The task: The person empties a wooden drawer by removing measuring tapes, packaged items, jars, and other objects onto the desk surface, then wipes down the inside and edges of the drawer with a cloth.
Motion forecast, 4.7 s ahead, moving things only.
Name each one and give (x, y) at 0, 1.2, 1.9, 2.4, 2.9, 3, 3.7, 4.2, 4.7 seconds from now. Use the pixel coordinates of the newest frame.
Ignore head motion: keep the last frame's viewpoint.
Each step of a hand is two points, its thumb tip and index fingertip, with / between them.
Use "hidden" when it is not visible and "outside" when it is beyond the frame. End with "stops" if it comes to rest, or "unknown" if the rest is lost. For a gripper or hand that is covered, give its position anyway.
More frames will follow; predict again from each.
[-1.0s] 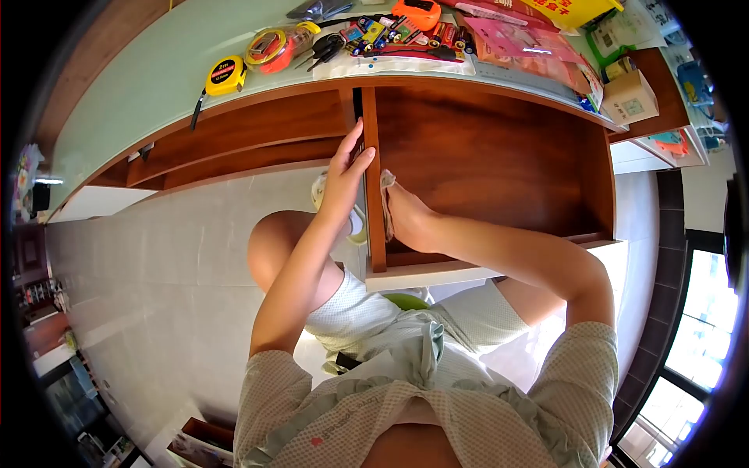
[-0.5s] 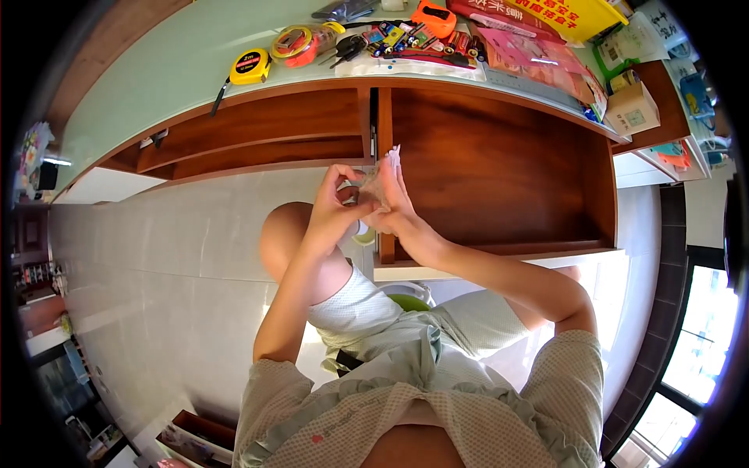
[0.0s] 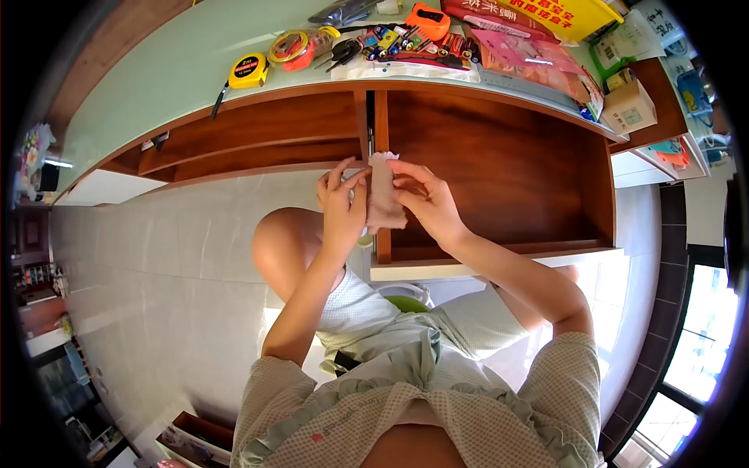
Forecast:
pale pink cleaning cloth: (384, 193) (379, 203) (383, 208) (373, 142) (441, 172) (462, 174) (597, 223) (627, 231) (604, 209)
left hand: (359, 184)/(360, 172) (379, 209)/(378, 200) (391, 225)/(375, 195) (380, 157)/(371, 135) (427, 173)/(437, 150) (463, 183)/(447, 150) (582, 225)/(579, 202) (620, 231)/(622, 210) (593, 210)/(597, 195)
right hand: (401, 191)/(391, 168) (388, 159)/(391, 129) (389, 158)/(391, 127) (400, 147)/(392, 127) (462, 159)/(436, 157) (482, 169)/(462, 161) (614, 212)/(605, 205) (641, 223)/(635, 215) (611, 217)/(615, 197)

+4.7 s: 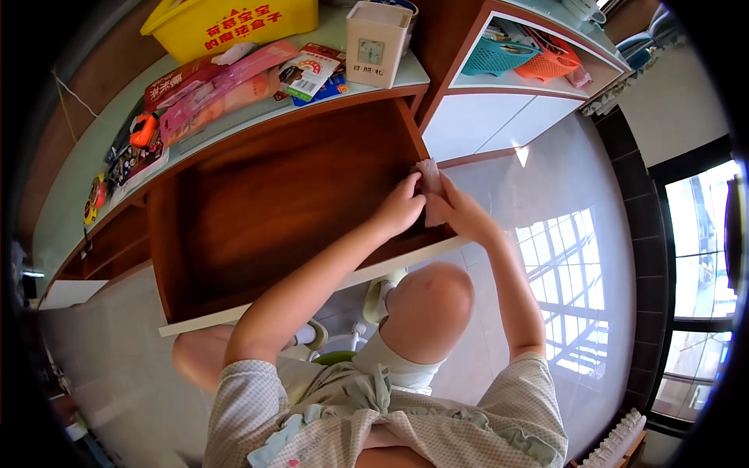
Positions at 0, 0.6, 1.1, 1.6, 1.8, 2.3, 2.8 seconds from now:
pale pink cleaning cloth: (431, 188) (402, 134) (424, 171) (419, 152) (443, 188) (442, 187) (426, 190)
left hand: (418, 196)/(422, 175) (412, 185)/(413, 174) (408, 145)/(401, 132) (411, 143)/(400, 131) (412, 147)/(402, 135) (413, 147)/(405, 135) (388, 152)/(400, 153)
right hand: (434, 196)/(441, 166) (420, 158)/(413, 125) (425, 180)/(430, 142) (425, 144)/(414, 140) (438, 180)/(422, 173) (435, 180)/(422, 177) (437, 220)/(423, 178)

